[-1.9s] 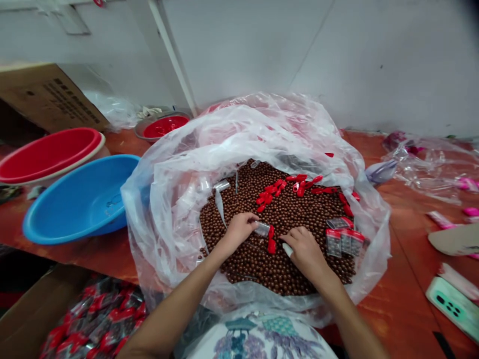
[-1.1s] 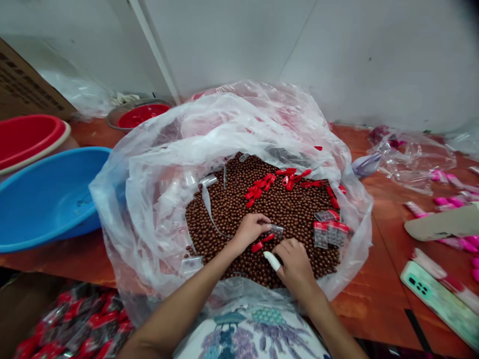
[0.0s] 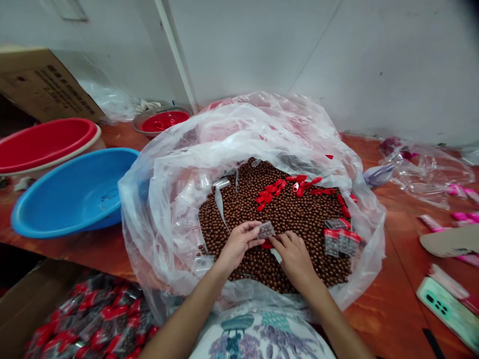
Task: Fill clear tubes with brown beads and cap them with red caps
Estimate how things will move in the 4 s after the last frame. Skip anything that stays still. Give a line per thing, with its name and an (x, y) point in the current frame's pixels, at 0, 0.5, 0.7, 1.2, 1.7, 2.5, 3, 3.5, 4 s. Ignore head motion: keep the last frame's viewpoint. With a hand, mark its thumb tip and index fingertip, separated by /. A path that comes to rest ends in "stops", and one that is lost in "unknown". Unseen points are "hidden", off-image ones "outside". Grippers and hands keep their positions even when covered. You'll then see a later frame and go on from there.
clear plastic tube: (266, 230) (265, 240) (270, 243) (279, 248) (270, 256) (276, 265) (274, 258) (303, 239) (328, 223)
red cap: (268, 244) (283, 237) (281, 240) (286, 240) (277, 247) (279, 251) (280, 245) (308, 229) (334, 215)
clear plastic tube: (204, 263) (204, 263) (204, 263) (204, 263) (204, 263) (204, 263) (204, 263) (204, 267) (225, 231)
left hand: (260, 229)/(262, 225) (259, 238)/(260, 234) (264, 243)/(266, 238) (276, 252)/(272, 244) (268, 236)/(280, 240) (277, 241)/(287, 253) (258, 236)/(268, 238) (205, 271)/(212, 253) (231, 226)/(231, 220)
right hand: (285, 251)/(269, 238) (288, 244)/(285, 233) (288, 245)/(282, 235) (274, 262)/(284, 233) (277, 270)/(280, 242) (274, 272)/(280, 244) (280, 266)/(287, 235) (309, 230)/(310, 211) (270, 214)/(261, 212)

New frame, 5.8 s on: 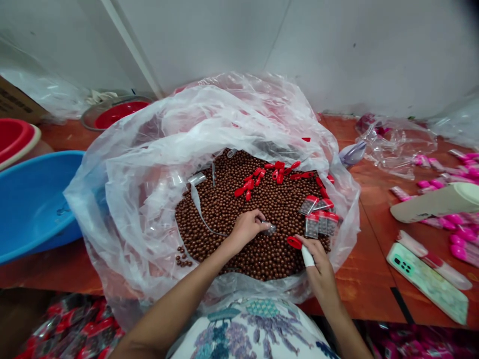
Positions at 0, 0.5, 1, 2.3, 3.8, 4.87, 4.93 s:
clear plastic tube: (267, 227) (274, 231) (269, 230) (268, 241) (263, 260) (306, 205) (306, 205)
red cap: (295, 242) (299, 239) (297, 235) (274, 231) (265, 245) (311, 197) (311, 197)
left hand: (270, 226)/(266, 222) (274, 227)/(269, 225) (265, 227)/(265, 224) (266, 245)/(263, 238) (261, 239)/(271, 236) (172, 212)/(181, 204) (177, 202)/(186, 195)
right hand: (306, 253)/(297, 236) (308, 247)/(302, 234) (300, 243)/(297, 233) (269, 252)/(274, 228) (261, 269)/(262, 241) (263, 213)/(249, 202) (256, 208)/(244, 197)

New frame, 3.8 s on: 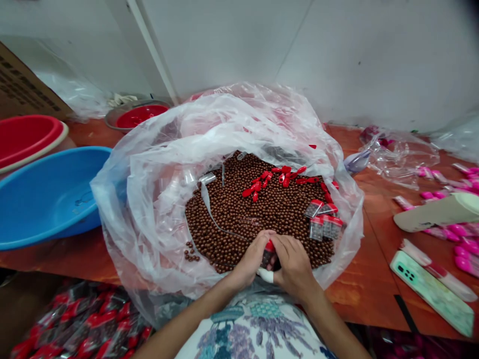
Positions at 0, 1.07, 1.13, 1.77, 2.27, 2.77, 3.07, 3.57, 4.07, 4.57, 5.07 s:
clear plastic tube: (268, 258) (312, 207) stops
red cap: (270, 244) (316, 199) stops
clear plastic tube: hidden (182, 184) (182, 184) (221, 199) (256, 206) (264, 205) (264, 215) (259, 228) (261, 232) (264, 237) (263, 239)
red cap: hidden (252, 200) (253, 200) (264, 205) (286, 236) (294, 225) (291, 221) (282, 223) (275, 225) (270, 227) (266, 230)
red cap: hidden hidden hidden (266, 197) (276, 225) stops
left hand: (269, 236)/(277, 234) (185, 206)/(193, 199) (190, 198)/(198, 192) (223, 203)/(226, 194) (256, 213)/(259, 205) (266, 215)/(265, 194) (270, 224)/(268, 207) (266, 238)/(262, 222) (267, 244)/(264, 227) (270, 247)/(266, 233) (270, 248)/(265, 234)
right hand: (267, 264)/(269, 237) (269, 212)/(256, 201) (264, 207)/(252, 196) (266, 209)/(261, 204) (289, 239)/(284, 230) (298, 234)/(297, 218) (298, 229)/(293, 216) (288, 231)/(283, 222) (283, 234)/(282, 218) (281, 235)/(277, 222) (268, 253)/(271, 228)

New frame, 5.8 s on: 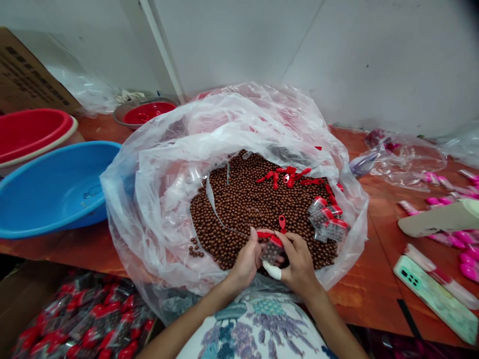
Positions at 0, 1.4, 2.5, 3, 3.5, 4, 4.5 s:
clear plastic tube: (270, 251) (274, 245) (317, 203) hidden hidden hidden hidden
red cap: (270, 237) (273, 231) (321, 191) hidden hidden hidden hidden
bunch of red-capped bead tubes: (330, 225) (330, 225) (334, 215) (320, 220) (206, 281) outside hidden
left hand: (254, 227)/(274, 231) (284, 231)/(283, 226) (327, 203)/(324, 192) (329, 211)/(319, 200) (197, 292)/(206, 247) (55, 356)/(72, 342) (74, 248)/(46, 239)
right hand: (272, 260)/(277, 234) (285, 257)/(293, 228) (334, 221)/(353, 211) (317, 225)/(334, 207) (215, 293)/(221, 240) outside/(130, 334) (234, 268)/(225, 248)

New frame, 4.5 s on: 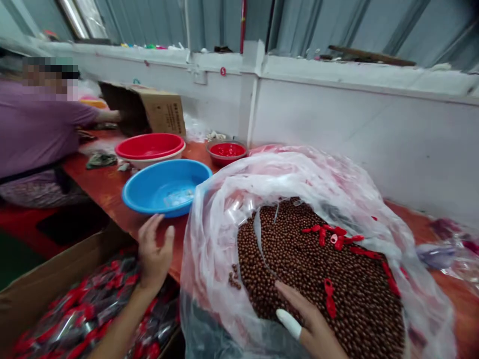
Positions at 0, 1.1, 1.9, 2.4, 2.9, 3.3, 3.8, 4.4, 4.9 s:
red cap: (330, 299) (330, 299) (330, 299) (330, 299) (330, 299) (323, 286) (350, 288) (339, 279) (334, 276)
clear plastic tube: hidden hidden (281, 241) (299, 248) (311, 256) (314, 263) (328, 273) (327, 282) (322, 276)
red cap: hidden (361, 242) (354, 267) (362, 282) stops
left hand: (173, 230)/(163, 217) (302, 224)/(304, 222) (282, 245)/(285, 239) (304, 252)/(304, 248) (312, 259)/(314, 253) (317, 264)/(314, 257) (328, 280)/(328, 265) (327, 285)/(328, 275) (322, 279)/(323, 269)
right hand: (282, 312)/(275, 285) (356, 262)/(350, 245) (366, 286)/(356, 268) (355, 320)/(342, 294) (352, 315)/(343, 297) (339, 306)/(334, 286) (358, 303)/(353, 287) (354, 288)/(344, 274) (349, 290)/(339, 275)

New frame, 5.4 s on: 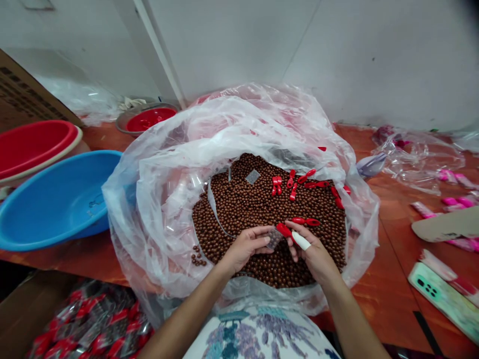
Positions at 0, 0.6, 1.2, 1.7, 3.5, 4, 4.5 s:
red cap: (284, 230) (281, 236) (279, 232) (275, 238) (333, 215) stops
clear plastic tube: (273, 238) (273, 244) (273, 243) (270, 251) (336, 227) stops
red cap: (305, 221) (305, 221) (305, 221) (305, 221) (301, 225) (303, 237) (299, 241)
clear plastic tube: hidden hidden hidden hidden (177, 199) (220, 213) (229, 219)
clear plastic tube: hidden hidden hidden hidden (189, 188) (213, 199) (221, 196)
left hand: (271, 240)/(275, 228) (273, 243)/(277, 233) (275, 243)/(276, 233) (267, 229)/(282, 244) (178, 210)/(177, 198) (229, 220)/(223, 206) (234, 224)/(238, 212)
right hand: (293, 236)/(285, 223) (289, 241)/(280, 231) (276, 259)/(280, 228) (275, 261)/(278, 233) (312, 240)/(304, 224) (311, 247)/(305, 233) (308, 252)/(299, 237)

